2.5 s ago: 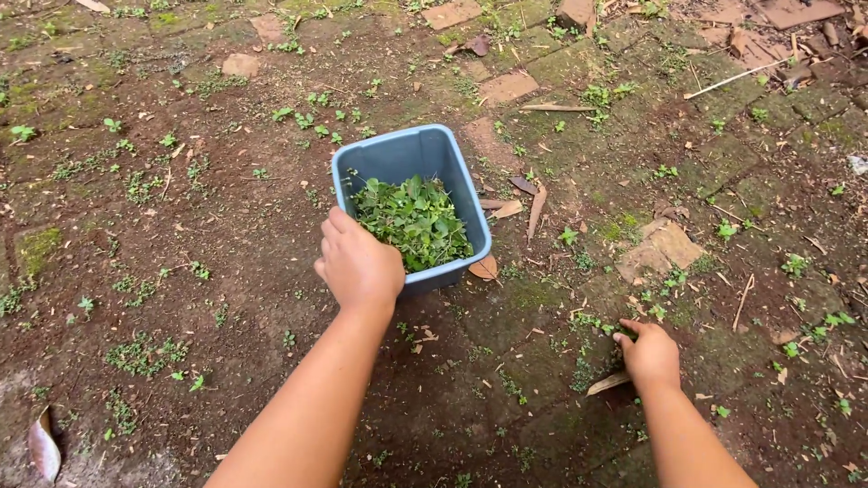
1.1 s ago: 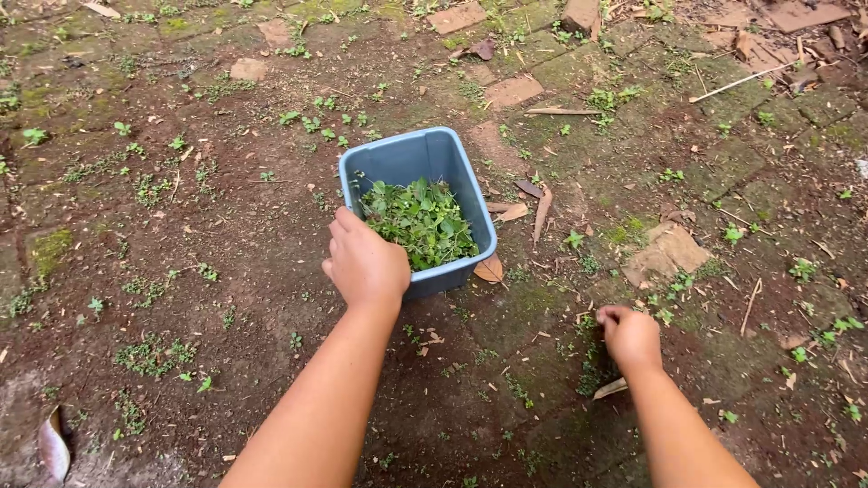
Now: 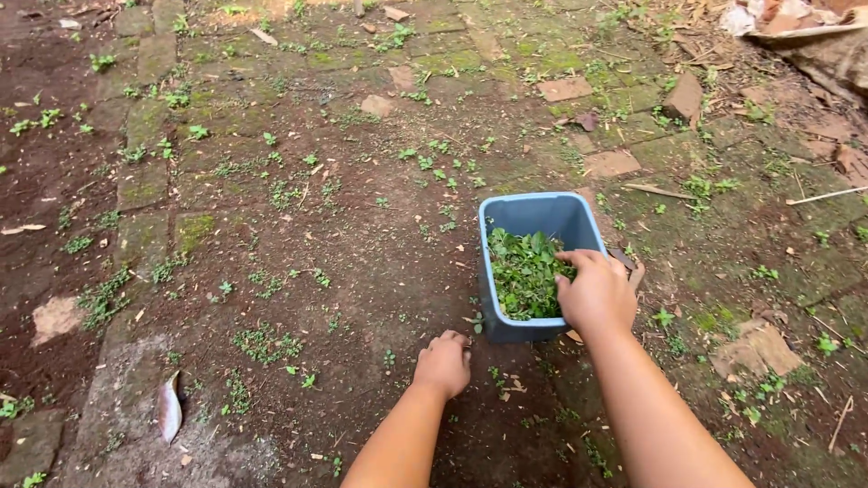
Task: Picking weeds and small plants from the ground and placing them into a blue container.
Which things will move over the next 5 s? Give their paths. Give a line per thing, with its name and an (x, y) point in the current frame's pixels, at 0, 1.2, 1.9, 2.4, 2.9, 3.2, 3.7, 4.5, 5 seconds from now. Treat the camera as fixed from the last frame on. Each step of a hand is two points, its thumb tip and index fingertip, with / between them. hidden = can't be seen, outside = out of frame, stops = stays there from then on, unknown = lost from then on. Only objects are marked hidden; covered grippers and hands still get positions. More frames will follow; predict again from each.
blue plastic container: (540, 264) (529, 261) (538, 252) (488, 242) (489, 239) (491, 236) (495, 237) (522, 244) (511, 253)
left hand: (472, 346)/(467, 345) (460, 339)/(471, 329) (468, 238)/(463, 214) (347, 374)/(333, 356) (341, 372)/(349, 366) (339, 367)/(347, 361) (422, 239)/(419, 232) (542, 261)/(539, 249) (592, 325)/(556, 294)
right hand: (558, 281)/(558, 260) (555, 277)/(546, 262) (561, 268)/(555, 257) (514, 253)/(511, 238) (514, 251)/(514, 237) (517, 251)/(515, 238) (523, 247)/(519, 235) (551, 264)/(544, 252) (583, 264)/(571, 247)

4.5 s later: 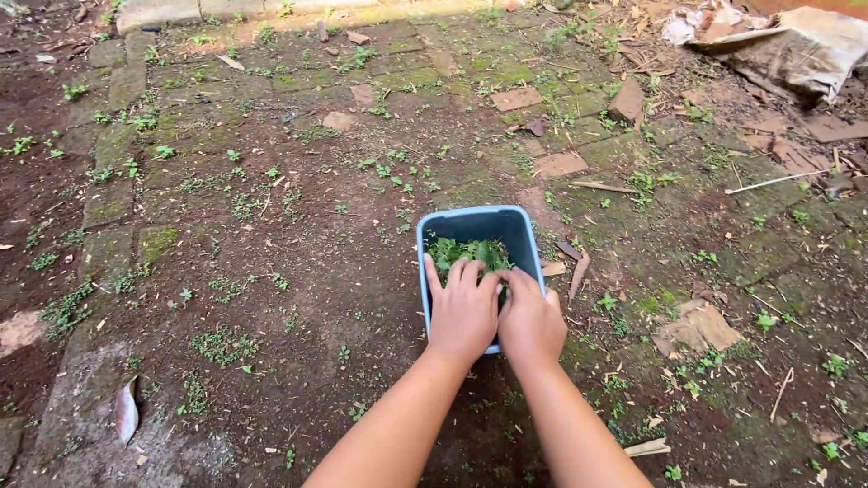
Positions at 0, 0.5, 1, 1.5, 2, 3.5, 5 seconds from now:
blue plastic container: (479, 271) (466, 280) (446, 280) (433, 292) (425, 298) (428, 297) (429, 308)
small green weed: (608, 301) (608, 301) (608, 301) (608, 301) (608, 301) (573, 344) hidden
left hand: (496, 289)/(494, 278) (544, 359)/(511, 325) (507, 345)/(500, 340) (487, 354)/(492, 350) (486, 352)/(483, 351) (471, 365)/(482, 368) (475, 366)/(483, 365)
right hand: (508, 293)/(503, 279) (540, 294)/(531, 275) (653, 396)/(685, 374) (665, 392)/(677, 381) (669, 391)/(668, 380) (573, 354)/(581, 342) (650, 435)/(656, 430)

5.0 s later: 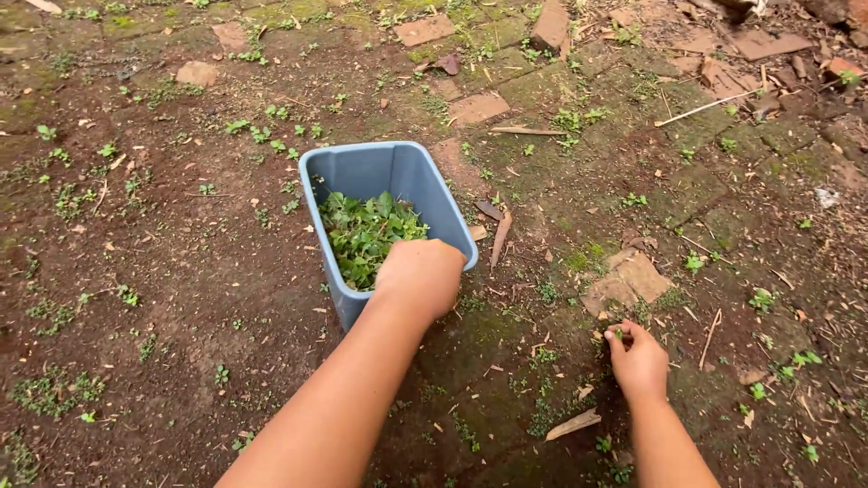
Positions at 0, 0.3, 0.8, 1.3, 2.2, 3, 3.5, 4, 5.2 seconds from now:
blue plastic container: (384, 228) (388, 232) (387, 234) (391, 226) (439, 230) (397, 201) (267, 232) (214, 215) (293, 40)
left hand: (437, 281)/(446, 280) (438, 284)/(443, 286) (439, 292)/(448, 287) (443, 287)/(449, 287) (494, 292)/(488, 286) (405, 274)/(377, 269) (261, 304)/(227, 275) (208, 291)/(126, 239) (259, 183)/(102, 3)
right hand: (611, 332)/(617, 328) (602, 328)/(614, 328) (539, 227)/(542, 210) (537, 305)/(540, 303) (508, 222)/(504, 204) (452, 201)/(461, 185) (325, 225)/(336, 201) (279, 221)/(292, 196) (416, 89)/(442, 55)

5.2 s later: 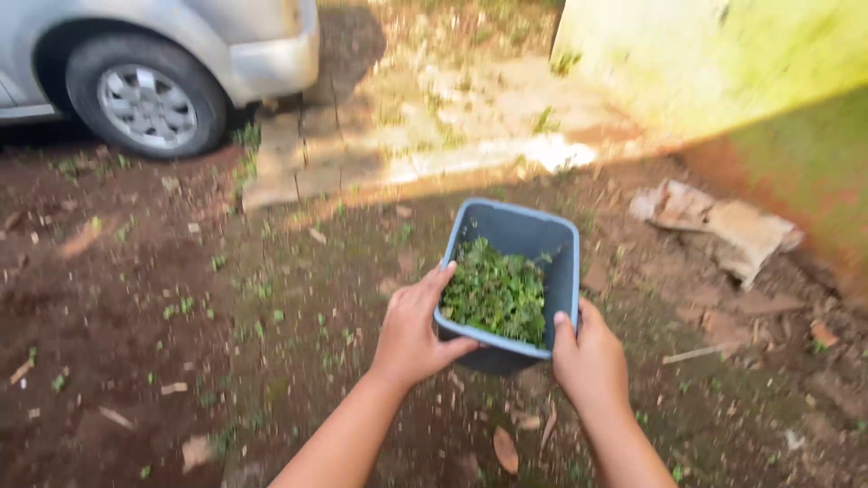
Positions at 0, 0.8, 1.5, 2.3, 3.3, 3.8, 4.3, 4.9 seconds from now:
blue plastic container: (509, 282) (140, 485) hidden hidden hidden hidden hidden hidden
left hand: (476, 344)/(450, 263) outside unknown
right hand: (562, 313)/(574, 297) outside/(435, 438) unknown

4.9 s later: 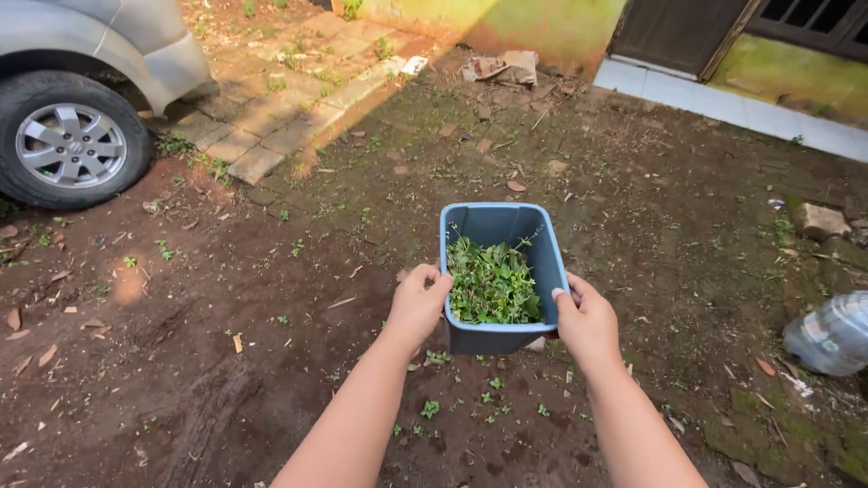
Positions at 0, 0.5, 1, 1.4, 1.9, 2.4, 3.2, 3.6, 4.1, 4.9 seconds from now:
blue plastic container: (499, 274) (452, 341) (402, 363) (351, 363) (319, 357) (305, 359) stops
large broad-leaved weed: (367, 363) (367, 363) (367, 363) (367, 363) (367, 363) (367, 363) (367, 363) (384, 362) (344, 321) hidden
left hand: (448, 279)/(443, 290) (412, 346)/(407, 347) (367, 366)/(368, 373) (321, 361)/(320, 366) (284, 364)/(280, 363) (283, 357)/(266, 355) (280, 352)/(264, 338) stops
right hand: (557, 291)/(555, 273) (495, 355)/(501, 342) (442, 369)/(444, 355) (407, 379)/(405, 375) (404, 423)/(408, 401) (408, 412)/(408, 409) (373, 381)/(381, 358) (387, 374)/(391, 369) (346, 325)/(349, 324) (363, 384)/(367, 381)

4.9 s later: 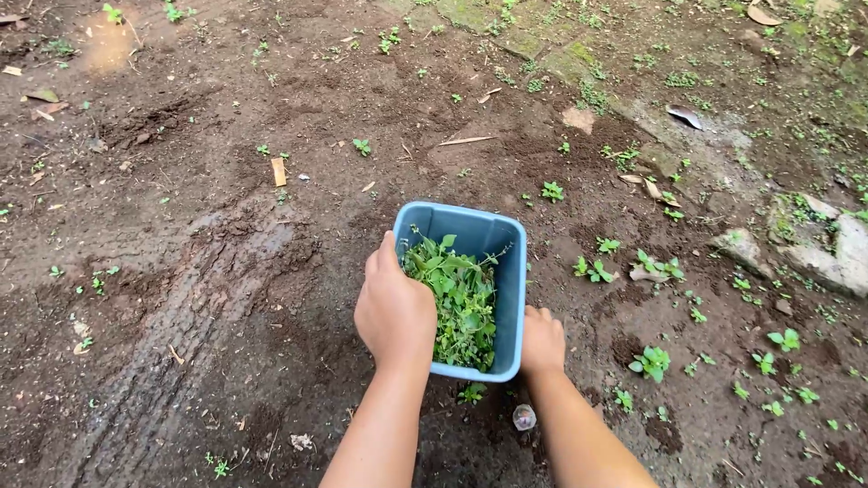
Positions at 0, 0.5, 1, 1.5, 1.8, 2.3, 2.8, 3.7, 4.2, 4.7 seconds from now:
blue plastic container: (458, 290) (454, 291) (458, 294) (452, 295) (455, 296) (452, 292) (456, 312) (445, 306) stops
small green weed: (472, 393) (472, 393) (472, 393) (559, 342) (417, 294) hidden hidden hidden hidden hidden
small green weed sprig: hidden hidden hidden hidden hidden outside hidden hidden (604, 337) hidden
left hand: (397, 276)/(385, 236) (395, 277)/(382, 236) (400, 273)/(390, 245) (400, 272)/(391, 247) (411, 280)/(398, 248) (401, 278)/(398, 247) (416, 282)/(410, 258) (486, 325)/(488, 297) (487, 330)/(491, 306) (524, 345)/(490, 338)
right hand: (511, 328)/(513, 320) (556, 276)/(554, 271) (494, 381)/(499, 365) (547, 342)/(550, 332) (550, 267)/(561, 238) (514, 389)/(515, 382) (522, 318)/(528, 310) outside (577, 358)/(575, 345) (745, 352)/(739, 316)

